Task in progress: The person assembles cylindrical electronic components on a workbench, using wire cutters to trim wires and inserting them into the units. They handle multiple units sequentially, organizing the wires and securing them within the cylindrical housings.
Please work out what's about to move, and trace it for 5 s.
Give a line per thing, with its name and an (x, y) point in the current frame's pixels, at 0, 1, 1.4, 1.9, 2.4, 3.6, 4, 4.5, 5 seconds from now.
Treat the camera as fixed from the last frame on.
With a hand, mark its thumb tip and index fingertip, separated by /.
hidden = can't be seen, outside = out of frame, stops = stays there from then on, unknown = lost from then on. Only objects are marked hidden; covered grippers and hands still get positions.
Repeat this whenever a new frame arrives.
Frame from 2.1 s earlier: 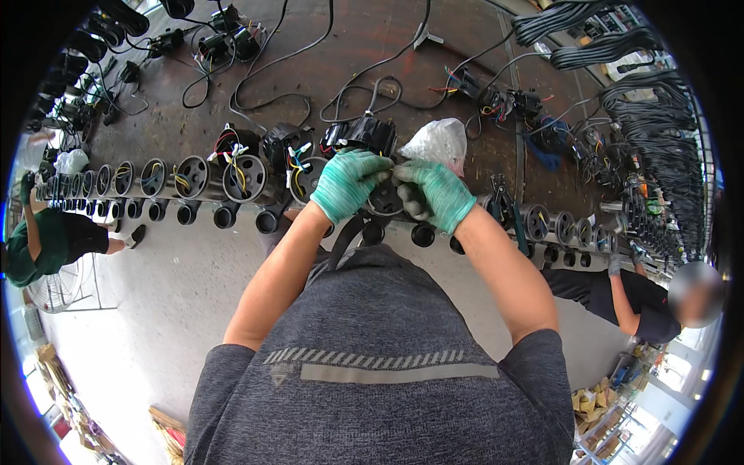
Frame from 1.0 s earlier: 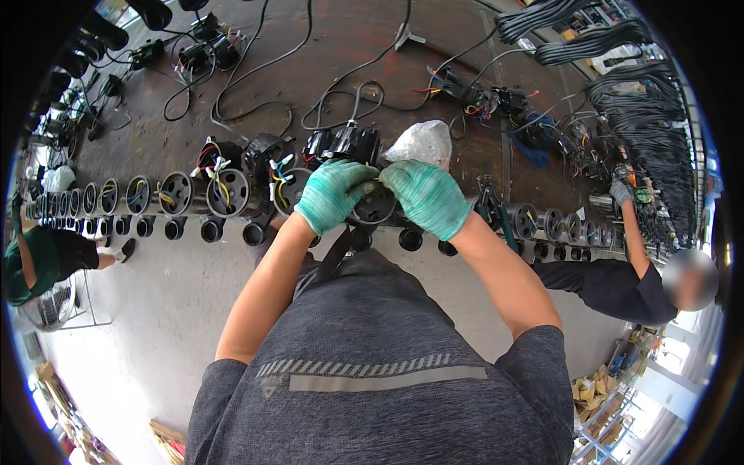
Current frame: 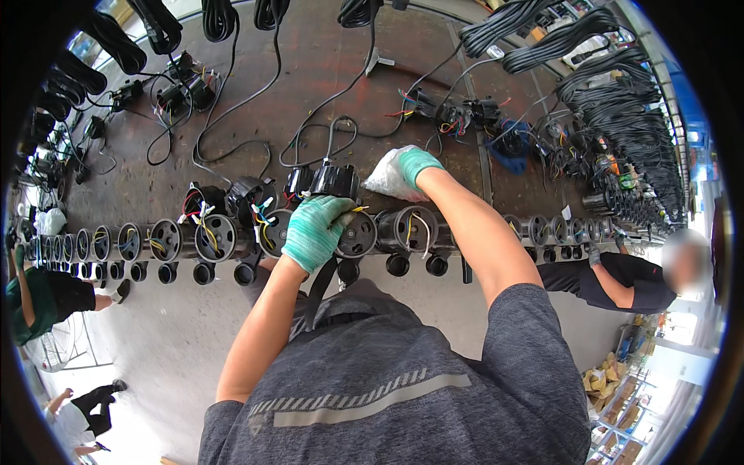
green-handled crimping pliers: (466, 265) (466, 265) (466, 265) (471, 233) (403, 236) (381, 230) (446, 225) (481, 240) (481, 240)
black motor cap with wires and power cord: (334, 181) (334, 181) (334, 181) (334, 181) (334, 181) (334, 181) (334, 181) (340, 177) (352, 179)
small white wire connector: hidden (377, 209) (369, 209) (361, 209) (359, 208) hidden (352, 207) (353, 222) hidden
left hand: (350, 217)/(351, 204) (348, 216)/(349, 202) (346, 219)/(350, 205) (347, 215)/(350, 203) (346, 215)/(347, 201) (345, 218)/(348, 202) (347, 216)/(348, 203) (352, 227)/(355, 211) (354, 216)/(320, 181)
right hand: (386, 189)/(388, 186) (376, 215)/(375, 206) (362, 214)/(363, 206) (460, 256)/(485, 212) (411, 245)/(406, 203) (385, 244)/(380, 198) (434, 240)/(449, 190) (408, 218)/(416, 179) (376, 180)/(371, 142)

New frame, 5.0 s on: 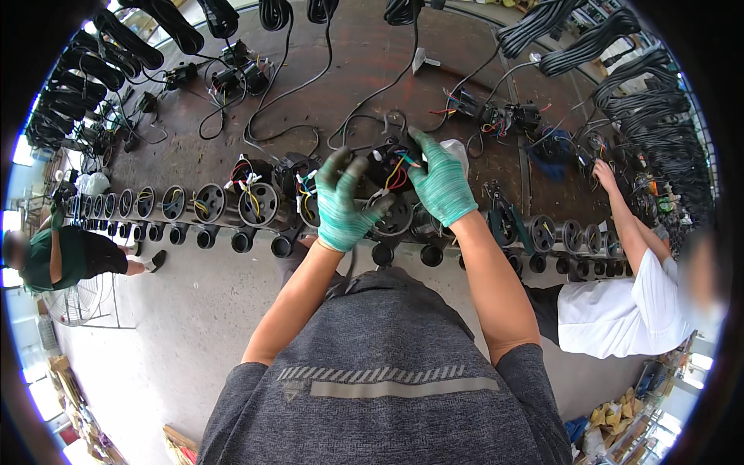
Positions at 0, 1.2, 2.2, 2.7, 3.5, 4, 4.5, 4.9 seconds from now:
black motor cap with wires and power cord: (392, 163) (396, 171) (395, 170) (393, 168) (372, 166) (361, 160) (374, 162) (377, 163)
left hand: (391, 196)/(361, 157) (387, 198)/(384, 154) (377, 190)/(379, 154) (376, 188)/(382, 158) (377, 179)/(379, 167) (370, 179)/(372, 169) (380, 188)/(385, 176) (379, 192)/(389, 180)
right hand: (415, 166)/(412, 130) (432, 177)/(431, 173) (424, 197)/(426, 195) (417, 199)/(418, 196) (370, 220)/(387, 216) (379, 224)/(384, 222) (409, 211)/(412, 204) (407, 198)/(403, 192)

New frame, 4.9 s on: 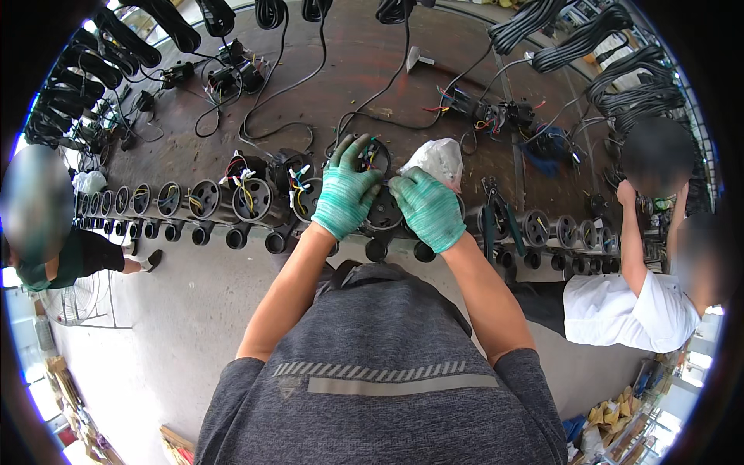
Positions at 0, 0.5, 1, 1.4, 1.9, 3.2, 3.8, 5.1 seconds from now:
green-handled crimping pliers: (495, 212) (495, 212) (495, 212) (495, 212) (495, 212) (495, 212) (495, 212) (446, 207)
small white wire connector: hidden hidden hidden hidden hidden hidden (401, 181) (380, 181)
right hand: (399, 193)/(395, 186) (396, 191)/(394, 182) (392, 190)/(390, 195) (397, 197)/(394, 184) (402, 186)/(402, 176) (412, 176)/(415, 171) (404, 187)/(401, 177) (457, 234)/(457, 182)

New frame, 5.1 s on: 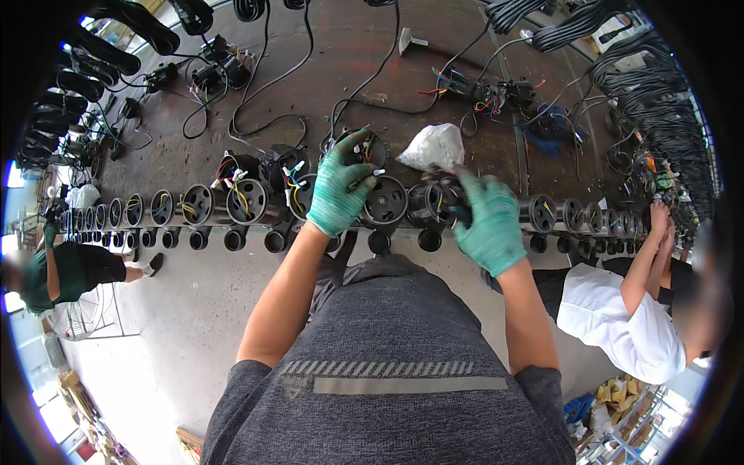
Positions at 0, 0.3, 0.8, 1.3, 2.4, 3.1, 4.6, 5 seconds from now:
green-handled crimping pliers: (451, 198) (403, 188) (397, 187) (398, 190) (449, 299) (506, 236) (504, 203) (504, 203)
black motor cap with wires and power cord: (363, 152) (361, 152) (361, 152) (364, 161) (412, 163) (412, 163) (349, 157) (351, 158)
left hand: (373, 183)/(377, 169) (373, 182)/(375, 168) (373, 184)/(375, 168) (379, 182)/(381, 168) (278, 284)/(281, 276) (308, 250)/(314, 233) (364, 177)/(370, 155) (357, 176)/(375, 155)
right hand: (463, 223)/(461, 170) (420, 209)/(413, 165) (416, 209)/(408, 167) (421, 210)/(406, 161) (437, 316)/(442, 286) (485, 239)/(512, 210) (399, 176)/(403, 165) (384, 181)/(387, 171)

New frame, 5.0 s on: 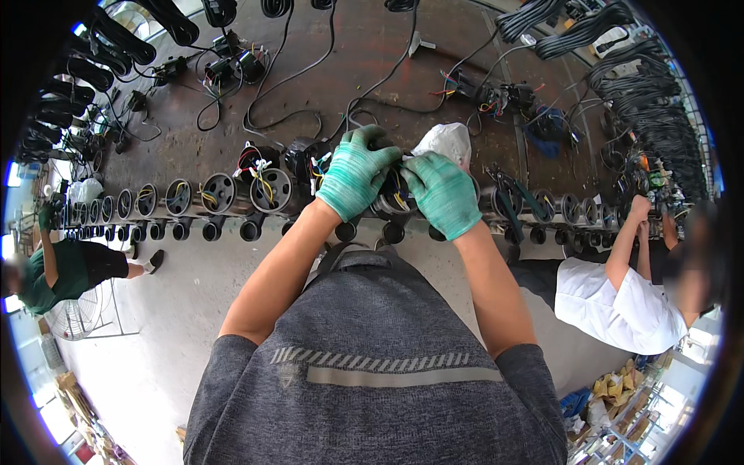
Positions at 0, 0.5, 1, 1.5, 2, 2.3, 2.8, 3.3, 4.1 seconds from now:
black motor cap with wires and power cord: (377, 151) (381, 156) (382, 161) (386, 153) (384, 154) (386, 154) (394, 161) stops
left hand: (379, 168)/(397, 149) (385, 175)/(404, 163) (388, 176)/(394, 162) (391, 182)/(399, 170) (387, 180)/(397, 171) (395, 188)/(405, 172) (402, 190)/(412, 180) stops
right hand: (406, 174)/(409, 164) (400, 184)/(409, 179) (393, 210)/(404, 196) (412, 197)/(412, 187) (415, 188)/(414, 178) (414, 185)/(415, 178) (424, 187)/(419, 188) (417, 196)/(421, 188) (420, 193)/(422, 190)

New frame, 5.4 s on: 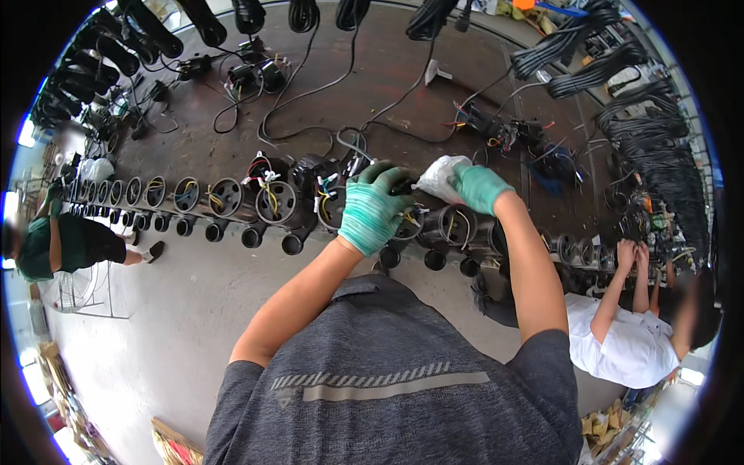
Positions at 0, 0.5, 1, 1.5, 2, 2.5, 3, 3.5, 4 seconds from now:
green-handled crimping pliers: (511, 235) (511, 235) (511, 235) (502, 235) (432, 236) (421, 234) (421, 232) (475, 273) (470, 276)
black motor cap with wires and power cord: (391, 181) (398, 184) (400, 187) (395, 184) (393, 185) (394, 186) (395, 182) (427, 149) (414, 156)
left hand: (407, 211)/(415, 202) (407, 210)/(416, 203) (405, 211)/(418, 199) (401, 212)/(411, 204) (398, 212)/(408, 204) (398, 212)/(408, 204) (396, 210)/(408, 201) (426, 185)/(445, 162) (411, 172)/(432, 155)
right hand: (459, 193)/(464, 190) (428, 220)/(433, 212) (416, 217)/(412, 209) (499, 263)/(522, 219) (424, 263)/(449, 225) (413, 260)/(434, 219) (405, 257)/(425, 213) (438, 287)/(473, 246) (436, 295)/(465, 258)

